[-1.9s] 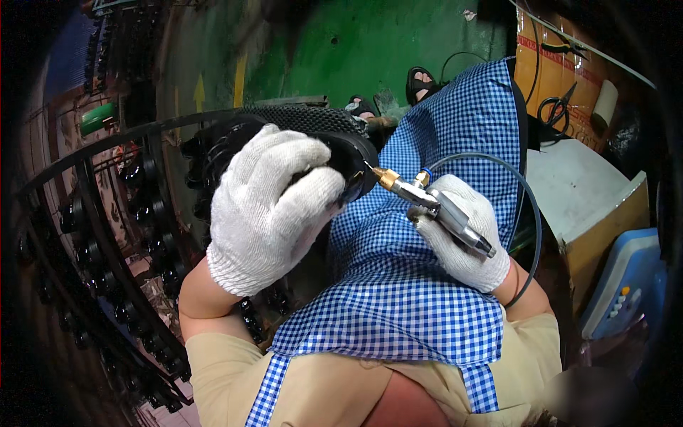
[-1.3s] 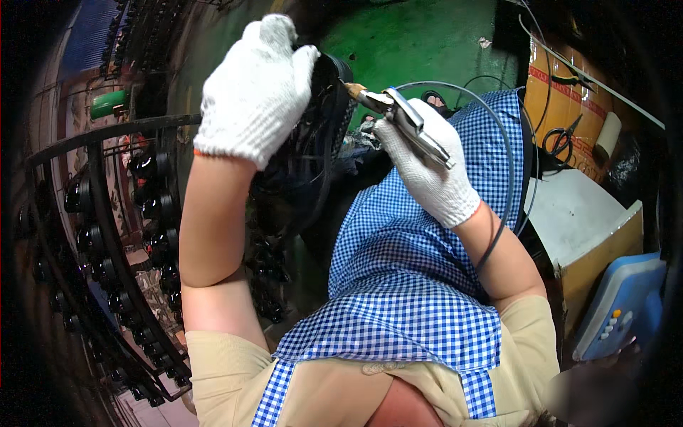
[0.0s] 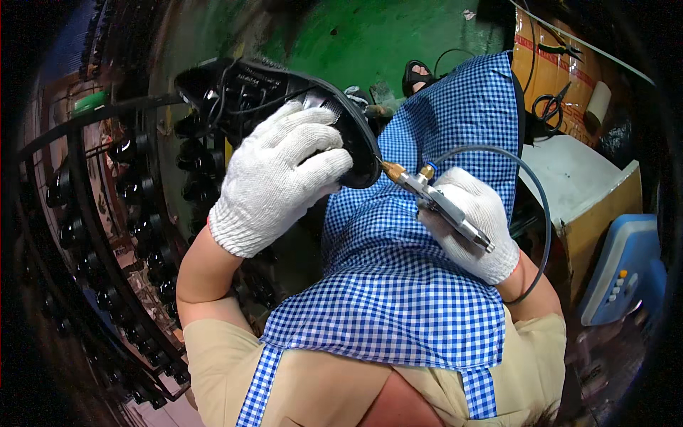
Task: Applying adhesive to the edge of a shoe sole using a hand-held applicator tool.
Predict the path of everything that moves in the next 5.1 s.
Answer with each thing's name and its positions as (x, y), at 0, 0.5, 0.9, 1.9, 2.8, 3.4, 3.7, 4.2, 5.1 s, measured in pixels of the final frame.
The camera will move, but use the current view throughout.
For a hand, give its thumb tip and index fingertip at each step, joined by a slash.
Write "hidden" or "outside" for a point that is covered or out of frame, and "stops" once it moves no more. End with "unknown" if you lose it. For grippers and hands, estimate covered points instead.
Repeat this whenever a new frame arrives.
metal adhesive applicator gun with hose: (438, 203) (428, 102) (351, 103) (380, 89) (447, 26) outside (485, 2) (475, 29) (397, 114)
glossy black lace-up shoe: (280, 115) (322, 81) (263, 127) (279, 130) (268, 277) (268, 270) (268, 270) (268, 270) hidden
glossy black lace-up shoe: hidden hidden hidden hidden (260, 308) (267, 295) (272, 297) (325, 267) (254, 227)
mesh-covered swivel shoe platform: (304, 102) (304, 116) (303, 126) (270, 126) stops
left hand: (327, 189)/(344, 160) (344, 70)/(324, 35) (273, 28)/(240, 28) (306, 231)/(285, 222) (276, 278)/(274, 279) (282, 294)/(273, 298) (284, 291)/(282, 298) (343, 262)/(340, 266) (287, 273)/(262, 246)
right hand: (416, 217)/(426, 208) (400, 117)/(408, 101) (326, 116)/(333, 103) (362, 105)/(361, 82) (421, 36)/(418, 1) (488, 1)/outside (463, 7)/outside (446, 32)/outside (381, 134)/(374, 105)

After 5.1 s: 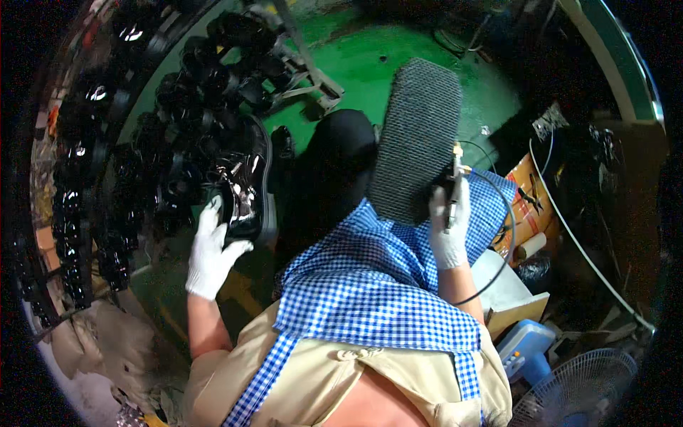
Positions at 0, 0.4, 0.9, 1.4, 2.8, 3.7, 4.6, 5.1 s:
metal adhesive applicator gun with hose: (454, 187) (449, 185) (445, 185) (457, 181) (458, 254) (443, 180) (453, 267) (482, 252)
glossy black lace-up shoe: (243, 181) (395, 116) (420, 127) (403, 120) (472, 163) (460, 139) (442, 145) (470, 165)
mesh-covered swivel shoe platform: (416, 141) (416, 141) (416, 141) (416, 141) (455, 158) (447, 131) (453, 141) (433, 147)
left hand: (246, 247)/(230, 204) (349, 224)/(337, 203) (338, 232)/(372, 225) (329, 225)/(364, 225) (422, 218)/(453, 205) (470, 63)/(450, 47) (424, 213)/(445, 210) (462, 192)/(495, 164)
right hand: (432, 189)/(443, 169) (433, 189)/(448, 177) (433, 184)/(431, 186) (441, 184)/(440, 179) (442, 258)/(449, 253) (425, 178)/(435, 169) (437, 272)/(448, 266) (468, 249)/(480, 243)

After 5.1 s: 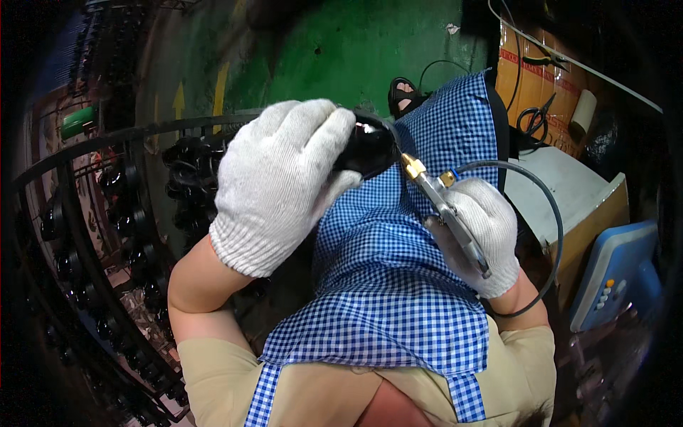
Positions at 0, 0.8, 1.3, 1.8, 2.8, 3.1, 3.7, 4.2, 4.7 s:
metal adhesive applicator gun with hose: (448, 213) (351, 146) (399, 126) (390, 82) (449, 40) (485, 65) (495, 154) (373, 177) (355, 173)
glossy black lace-up shoe: (315, 149) (258, 145) (246, 149) (261, 226) (248, 328) hidden hidden hidden hidden
glossy black lace-up shoe: hidden hidden hidden hidden (267, 225) (267, 225) (289, 232) (215, 278) (200, 220)
mesh-covered swivel shoe platform: (300, 150) (306, 169) (225, 205) stops
left hand: (343, 177)/(342, 117) (262, 49)/(217, 51) (211, 168)/(194, 163) (297, 298)/(282, 295) (256, 322)/(252, 324) (318, 260)/(317, 256) (346, 248)/(343, 244) (278, 284)/(271, 276) (277, 272)/(260, 264)
right hand: (424, 221)/(433, 207) (327, 158)/(338, 150) (384, 137)/(387, 123) (368, 95)/(374, 56) (428, 54)/(424, 19) (467, 79)/(459, 38) (466, 178)/(488, 124) (358, 201)/(358, 170) (343, 186)/(348, 173)

